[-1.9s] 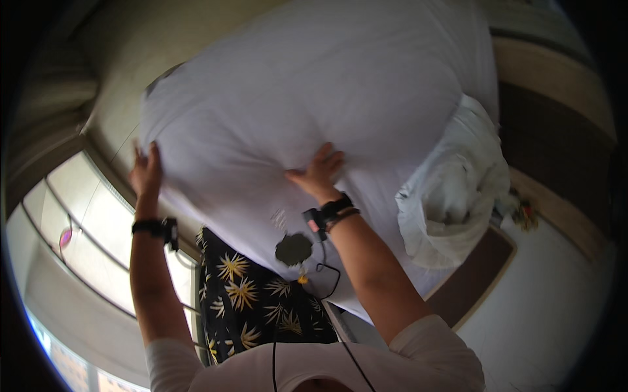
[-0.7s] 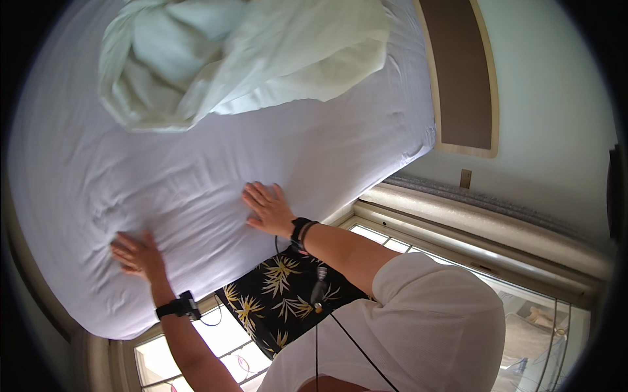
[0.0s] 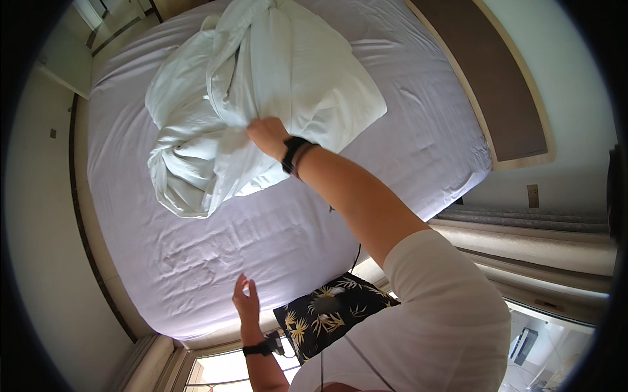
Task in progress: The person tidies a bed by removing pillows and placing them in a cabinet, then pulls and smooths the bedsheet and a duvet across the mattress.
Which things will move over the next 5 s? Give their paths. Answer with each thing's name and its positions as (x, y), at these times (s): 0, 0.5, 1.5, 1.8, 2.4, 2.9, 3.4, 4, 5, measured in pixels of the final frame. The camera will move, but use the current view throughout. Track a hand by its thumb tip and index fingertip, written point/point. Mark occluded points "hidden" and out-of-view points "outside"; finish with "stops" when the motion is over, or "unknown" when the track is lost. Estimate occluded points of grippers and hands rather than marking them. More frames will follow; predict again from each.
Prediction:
white duvet: (257, 98) (270, 137) (274, 129) stops
left hand: (251, 283)/(243, 275) outside unknown
right hand: (256, 136)/(252, 131) (363, 286)/(364, 282) (459, 240)/(458, 230) unknown

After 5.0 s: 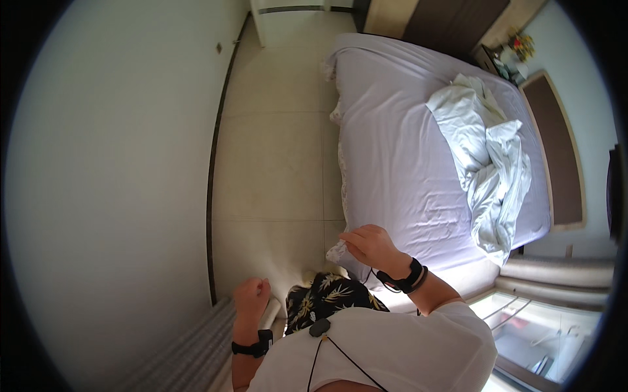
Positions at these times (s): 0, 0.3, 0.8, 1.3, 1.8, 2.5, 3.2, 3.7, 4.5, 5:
lavender bedsheet: (432, 157) (432, 157) (432, 157) (432, 157) (432, 157) (416, 104) (394, 100) (391, 84) (396, 78) (434, 139)
left hand: (266, 283)/(261, 288) (263, 202)/(257, 206) (244, 81)/(237, 83) (323, 24)/(321, 23) (338, 39)/(337, 40) (349, 47)/(348, 45) (342, 26)/(340, 26) (336, 44)/(329, 47) (320, 53)/(320, 54) (357, 42)/(358, 35)
right hand: (350, 245)/(345, 238) (364, 189)/(363, 182) (338, 80)/(338, 77) (364, 77)/(364, 77) (375, 77)/(377, 80) (446, 115)/(463, 120) (428, 183)/(423, 198) (350, 89)/(370, 98) (346, 102)/(366, 100) (345, 97)/(366, 98)

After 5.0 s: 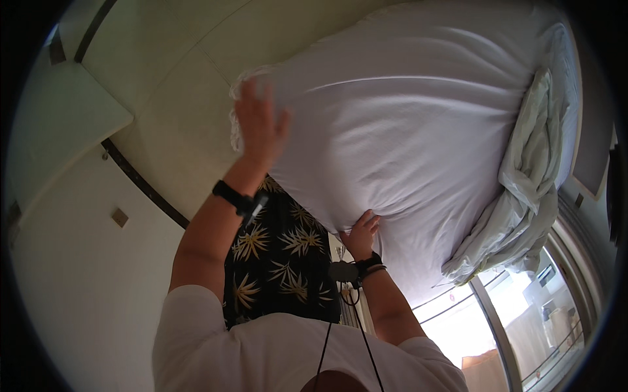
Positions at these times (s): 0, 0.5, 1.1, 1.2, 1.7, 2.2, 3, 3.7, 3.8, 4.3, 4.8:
white duvet: (522, 186) (522, 186) (522, 186) (522, 186) (522, 186) (522, 186) (522, 186) (507, 201) (487, 201) stops
lavender bedsheet: (427, 132) (427, 132) (427, 132) (427, 132) (427, 132) (427, 132) (427, 132) (427, 132) (427, 132) (455, 43) (460, 33)
left hand: (298, 117)/(283, 90) (278, 150)/(274, 130) (113, 174)/(115, 167) (86, 151)/(89, 147) outside unknown
right hand: (343, 233)/(371, 212) (351, 220)/(370, 199) (336, 210)/(358, 204) (321, 166)/(341, 163) (315, 172)/(308, 179) (478, 33)/(473, 41) (503, 68)/(491, 56) (516, 175)/(507, 176) (462, 81)/(453, 76) outside outside

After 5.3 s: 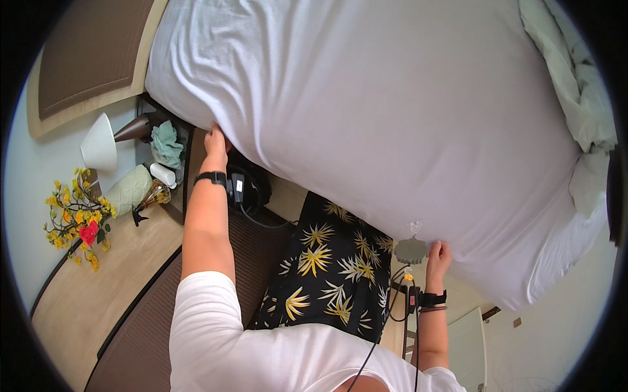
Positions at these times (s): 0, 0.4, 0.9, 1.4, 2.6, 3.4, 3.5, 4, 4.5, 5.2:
lavender bedsheet: (383, 103) (333, 79) (303, 51) (293, 9) (425, 65) (499, 125) (504, 123) (520, 156) (553, 163) (553, 163)
left hand: (213, 121)/(223, 128) (198, 143)/(198, 146) (185, 114)/(187, 113) (166, 101)/(167, 101) (238, 61)/(224, 47) (426, 176)/(435, 125) (423, 176)/(433, 124) (483, 164)/(495, 125) unknown
right hand: (440, 243)/(434, 249) (421, 176)/(416, 187) (427, 176)/(423, 189) (422, 194)/(428, 195) (365, 169)/(397, 167) (492, 221)/(519, 226) (495, 222)/(520, 226) (496, 215)/(523, 219) (552, 230)/(558, 234) (549, 231)/(557, 235)

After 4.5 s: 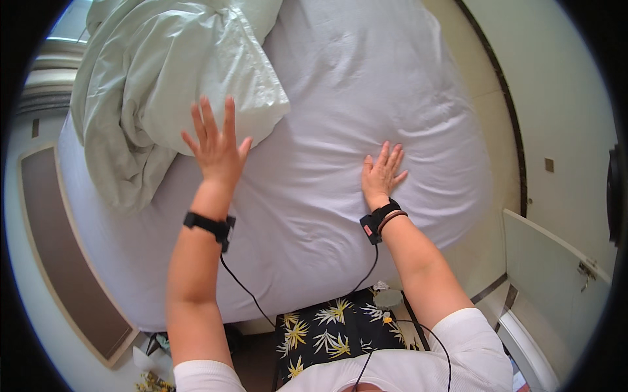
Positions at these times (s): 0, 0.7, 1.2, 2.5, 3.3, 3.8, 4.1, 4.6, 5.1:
white duvet: (167, 83) (154, 81) (96, 160) (105, 193) stops
lavender bedsheet: (285, 157) (285, 157) (285, 157) (301, 144) (335, 142) (325, 141) (328, 154) (301, 162) (302, 163)
left hand: (249, 142)/(231, 98) (218, 38)/(208, 36) (111, 270)/(111, 272) (197, 150)/(181, 141) (345, 235)/(327, 221) (349, 232)/(347, 233) (355, 243)/(352, 245) (371, 238)/(370, 236) (347, 145)/(336, 140)
right hand: (368, 161)/(387, 145) (362, 172)/(382, 152) (372, 168)/(391, 150) (351, 170)/(371, 149) (488, 180)/(495, 175) (489, 194)/(488, 195) (500, 209)/(499, 209) (498, 202)/(498, 203) (416, 122)/(421, 102)

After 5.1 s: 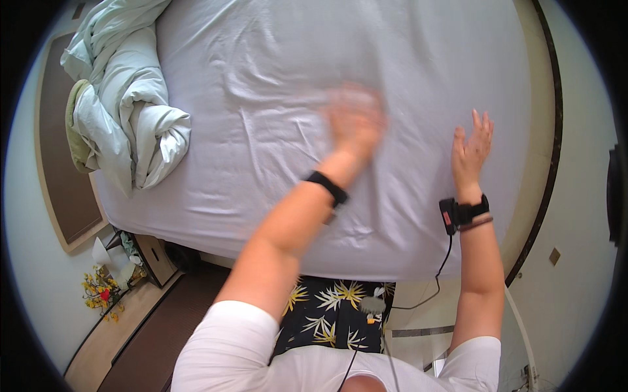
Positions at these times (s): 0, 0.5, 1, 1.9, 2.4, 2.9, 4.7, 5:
lavender bedsheet: (319, 118) (306, 102) (326, 85) (328, 150) (333, 149) (344, 120) (353, 47) (358, 47)
left hand: (375, 118)/(366, 108) (213, 22)/(201, 23) (341, 64)/(340, 37) (259, 154)/(239, 137) (419, 252)/(432, 232) (401, 112)/(382, 80) (404, 132)/(375, 95) (408, 132)/(383, 93)
right hand: (460, 130)/(475, 112) (439, 105)/(459, 89) (435, 108)/(458, 94) (421, 164)/(433, 140) (493, 234)/(487, 231) (489, 238)/(488, 241) (531, 83)/(531, 86) (492, 40)/(500, 24)

